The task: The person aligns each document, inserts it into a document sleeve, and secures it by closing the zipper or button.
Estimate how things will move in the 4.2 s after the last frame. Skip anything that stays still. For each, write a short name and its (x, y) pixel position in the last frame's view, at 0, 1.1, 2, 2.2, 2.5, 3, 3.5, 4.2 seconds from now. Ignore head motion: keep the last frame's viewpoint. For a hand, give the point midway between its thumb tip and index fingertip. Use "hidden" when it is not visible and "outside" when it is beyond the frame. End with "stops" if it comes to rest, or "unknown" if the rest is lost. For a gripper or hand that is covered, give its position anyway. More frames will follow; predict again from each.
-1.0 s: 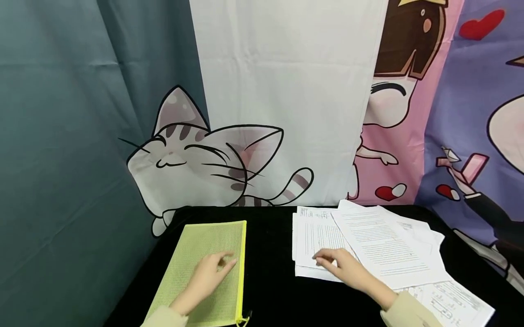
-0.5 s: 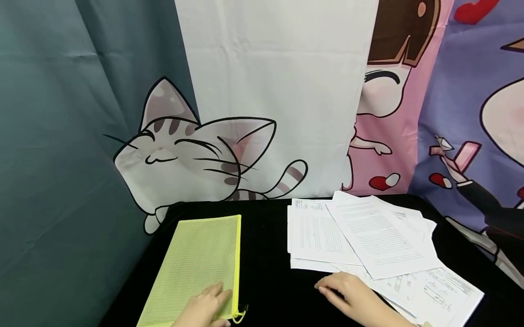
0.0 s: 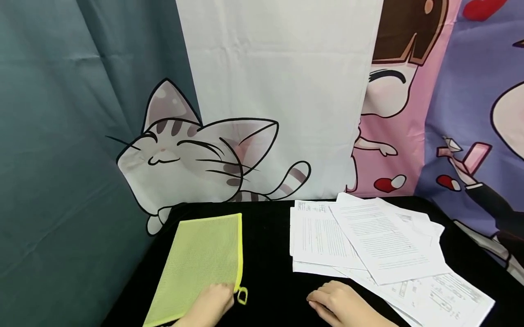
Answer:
yellow mesh zipper document sleeve: (201, 263) (250, 253) (259, 250) (265, 252) (271, 250) (263, 251) (255, 259) (251, 265)
left hand: (228, 294) (263, 270) (266, 287) (265, 294) (253, 292) (252, 289) (280, 311) (272, 261)
right hand: (306, 304) (274, 270) (299, 238) (310, 227) (331, 217) (323, 230) (289, 255) (277, 254)

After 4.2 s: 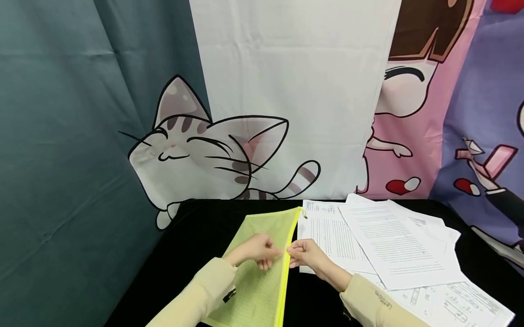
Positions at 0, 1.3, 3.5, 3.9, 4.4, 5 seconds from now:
yellow mesh zipper document sleeve: (258, 263) (249, 264) (207, 257) stops
printed text sheet with red marks: (395, 242) (395, 242) (393, 246) (383, 226) (333, 203) (301, 208)
left hand: (279, 261) (254, 240) (356, 239) (342, 224) (290, 205) (259, 210)

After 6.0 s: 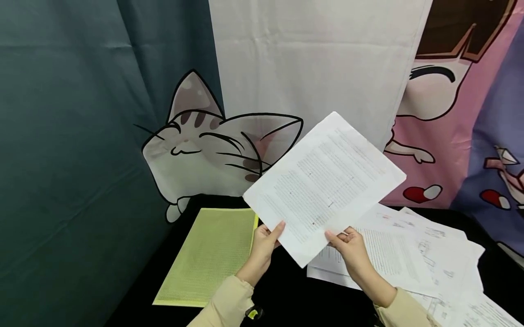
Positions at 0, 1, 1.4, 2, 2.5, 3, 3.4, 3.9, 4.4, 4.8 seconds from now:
printed text sheet with red marks: (323, 187) (304, 212) (303, 211) (307, 199) (299, 196) (297, 195) (292, 202) (300, 237) (313, 256) (321, 253)
left hand: (284, 223) (259, 221) (256, 221) (257, 213) (272, 210) (283, 209) (275, 210) (280, 236) (280, 246) (261, 246)
right hand: (327, 230) (362, 210) (358, 213) (361, 216) (353, 224) (347, 231) (350, 239) (343, 238) (345, 245) (352, 245)

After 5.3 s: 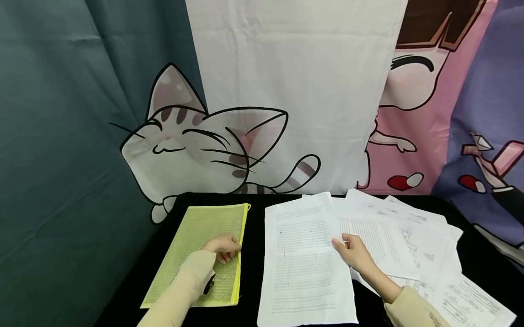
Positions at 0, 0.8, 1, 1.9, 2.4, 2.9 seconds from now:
yellow mesh zipper document sleeve: (204, 252) (215, 255) (221, 256) (238, 259) (238, 259) (243, 257)
printed text sheet with red marks: (305, 257) (299, 256) (299, 254) (287, 253) (280, 256) (259, 254)
left hand: (237, 253) (245, 251) (250, 252) (269, 253) (269, 252) (275, 247)
right hand: (332, 242) (326, 245) (327, 244) (316, 241) (316, 246) (295, 243)

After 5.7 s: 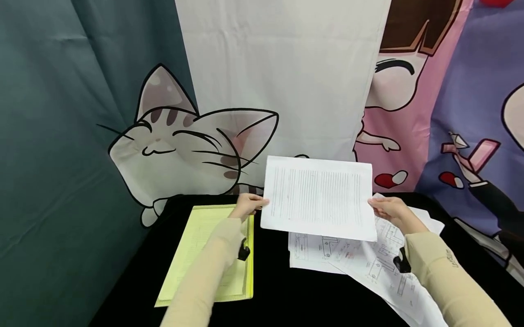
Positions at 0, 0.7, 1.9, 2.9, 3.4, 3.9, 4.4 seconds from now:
printed text sheet: (318, 197) (294, 198) (264, 203) (267, 207) (282, 216) (288, 216) (304, 188)
left hand: (267, 203) (234, 211) (258, 219) (254, 223) (262, 225) stops
right hand: (370, 204) (348, 197) (316, 221) (323, 209) (322, 210) (324, 212) (336, 205)

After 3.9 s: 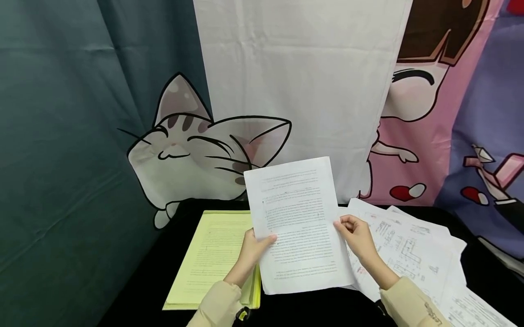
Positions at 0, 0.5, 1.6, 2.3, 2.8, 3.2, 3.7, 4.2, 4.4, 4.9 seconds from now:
printed text sheet: (298, 226) (315, 198) (304, 198) (291, 232) (300, 232) (303, 228) (316, 184) (293, 194) (292, 197) (279, 203)
left hand: (274, 232) (273, 229) (266, 224) (245, 241) (254, 240) (253, 231) (257, 225) (274, 208) (271, 209) (261, 216)
right hand: (336, 224) (348, 217) (341, 214) (353, 216) (346, 215) (351, 212) (360, 202) (337, 219) (334, 221) (335, 228)

